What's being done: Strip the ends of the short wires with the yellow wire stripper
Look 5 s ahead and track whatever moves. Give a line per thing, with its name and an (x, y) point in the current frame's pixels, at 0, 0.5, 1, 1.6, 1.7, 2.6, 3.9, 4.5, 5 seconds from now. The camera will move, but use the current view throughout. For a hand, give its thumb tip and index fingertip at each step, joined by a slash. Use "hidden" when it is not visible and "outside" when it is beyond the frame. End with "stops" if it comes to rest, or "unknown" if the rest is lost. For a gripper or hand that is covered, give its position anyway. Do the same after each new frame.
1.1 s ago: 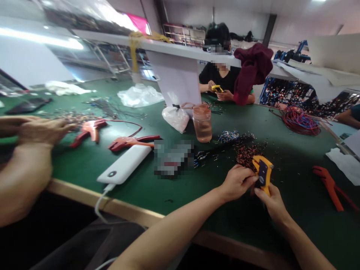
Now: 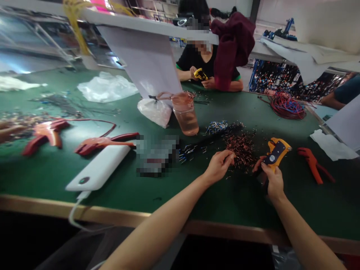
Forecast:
yellow wire stripper: (276, 154) (291, 153) (296, 153) (284, 154) (282, 153) (285, 153) (251, 158) (255, 160) (254, 161)
short black wire: (233, 154) (233, 151) (249, 153) (243, 154) (243, 153) (257, 156) (230, 156) stops
left hand: (233, 154)/(233, 163) (233, 157)/(235, 151) (249, 154)/(250, 158) (243, 155)/(242, 158) (243, 153)/(245, 154) (256, 158)/(255, 160) (231, 157)/(231, 156) (233, 157)/(230, 152) (234, 156)/(233, 156)
right hand: (260, 162)/(260, 159) (273, 157)/(274, 154) (277, 156)/(279, 153) (270, 164)/(271, 156) (269, 165)/(270, 157) (273, 161)/(270, 159) (247, 171)/(240, 167) (250, 177)/(240, 164) (246, 178)/(240, 164)

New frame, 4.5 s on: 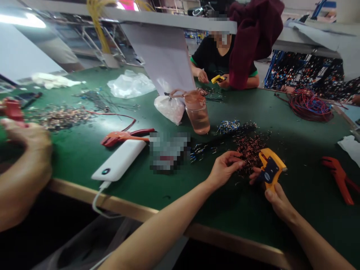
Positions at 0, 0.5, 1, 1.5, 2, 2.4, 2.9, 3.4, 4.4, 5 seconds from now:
yellow wire stripper: (271, 170) (269, 170) (269, 167) (278, 161) (279, 160) (274, 162) (277, 159) (275, 160) (275, 161) (274, 163)
short black wire: (242, 160) (244, 162) (241, 159) (232, 157) (233, 159) (246, 153) (266, 153) stops
left hand: (245, 162)/(242, 156) (246, 162)/(245, 161) (242, 160)/(242, 158) (231, 159)/(233, 157) (232, 160)/(232, 163) (246, 155)/(247, 151) (266, 155)/(264, 155) (265, 156)/(263, 157) (264, 159)/(267, 160) (265, 160)/(267, 163)
right hand: (264, 189)/(252, 170) (259, 189)/(252, 171) (260, 185)/(256, 175) (266, 174)/(263, 168) (268, 173)/(264, 167) (265, 177)/(261, 169) (267, 175)/(263, 174) (266, 177)/(264, 174) (264, 175)/(263, 176) (264, 173)/(267, 187)

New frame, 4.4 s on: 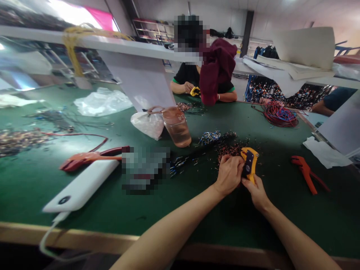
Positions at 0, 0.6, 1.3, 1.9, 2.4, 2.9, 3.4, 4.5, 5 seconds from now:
yellow wire stripper: (249, 164) (249, 166) (276, 159) (275, 158) (273, 158) (273, 158) (267, 161) (261, 161) (261, 161)
short black wire: (242, 160) (242, 160) (239, 160) (234, 170) (219, 161) (224, 169) (223, 160) (220, 167) (220, 161)
left hand: (240, 164)/(243, 165) (240, 165)/(243, 167) (239, 166)/(242, 160) (236, 175)/(234, 167) (218, 162)/(219, 157) (224, 172)/(225, 171) (223, 159)/(226, 160) (221, 169)/(219, 171) (220, 162)/(222, 161)
right hand: (240, 179)/(241, 180) (240, 176)/(244, 189) (262, 165)/(261, 162) (260, 165)/(259, 163) (259, 165)/(259, 163) (259, 166)/(259, 163) (252, 171)/(251, 168) (247, 173)/(246, 170) (247, 173)/(246, 171)

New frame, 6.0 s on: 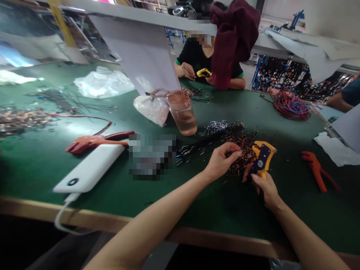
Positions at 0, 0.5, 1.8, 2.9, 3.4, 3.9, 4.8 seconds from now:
yellow wire stripper: (262, 160) (260, 161) (260, 161) (261, 159) (259, 160) (260, 163) (281, 156)
short black wire: (240, 151) (249, 151) (255, 154) (247, 149) (253, 154) (255, 156) (213, 133)
left hand: (242, 152)/(240, 151) (249, 153)/(248, 152) (254, 157)/(254, 154) (247, 150)/(245, 149) (253, 156)/(253, 153) (255, 158)/(256, 157) (215, 136)/(215, 139)
right hand: (251, 174)/(247, 172) (250, 176)/(248, 176) (249, 177)/(249, 182) (251, 172)/(250, 177) (248, 175)/(247, 178) (247, 176)/(250, 188) (264, 164)/(263, 162)

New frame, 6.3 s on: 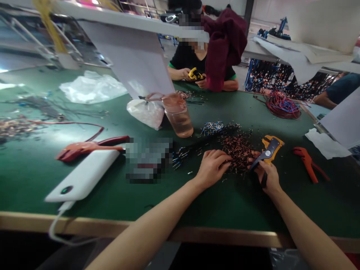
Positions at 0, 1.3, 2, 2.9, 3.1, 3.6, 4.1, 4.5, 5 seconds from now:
yellow wire stripper: (271, 150) (248, 165) (247, 168) (253, 163) (250, 164) (251, 162) (250, 163) stops
short black wire: (229, 160) (209, 149) (209, 150) (208, 149) (209, 149) (217, 160) (219, 163) stops
left hand: (230, 163)/(232, 162) (219, 149)/(219, 155) (220, 150)/(220, 156) (218, 148)/(219, 155) (220, 149)/(221, 154) (232, 160)/(233, 166) (233, 165)/(238, 168) (234, 166)/(238, 173) (234, 167)/(237, 174)
right hand: (258, 160)/(256, 155) (243, 185)/(234, 172) (240, 187)/(233, 179) (246, 180)/(239, 174) (244, 181)/(238, 173) (243, 180)/(238, 171) (242, 179)/(237, 172) (241, 179)/(237, 174) (241, 180)/(239, 181)

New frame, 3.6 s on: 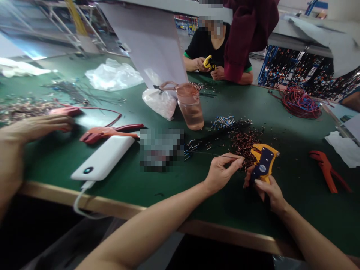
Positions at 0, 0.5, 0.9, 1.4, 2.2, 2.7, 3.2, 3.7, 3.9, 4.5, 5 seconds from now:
yellow wire stripper: (264, 164) (264, 164) (263, 165) (264, 167) (268, 162) (263, 164) (262, 168) (263, 169) (264, 172) (260, 171) (261, 169)
short black wire: (229, 157) (230, 160) (231, 161) (231, 161) (228, 156) (224, 147) (224, 147) (224, 147) (224, 147) (220, 143) (223, 146)
left hand: (245, 159)/(245, 165) (245, 164)/(250, 168) (247, 166)/(250, 174) (247, 167)/(250, 174) (242, 159)/(243, 168) (236, 149)/(235, 154) (237, 150)/(235, 155) (237, 150)/(236, 155) (237, 150)/(236, 156) (233, 145)/(231, 152) (236, 148)/(234, 155)
right hand: (255, 181)/(249, 171) (254, 180)/(248, 172) (253, 181)/(248, 174) (253, 181)/(250, 181) (257, 177)/(252, 173) (257, 182)/(249, 177) (256, 187)/(249, 184) (256, 186)/(251, 189) (255, 189)/(252, 192) (256, 190)/(244, 182) (256, 190)/(245, 181)

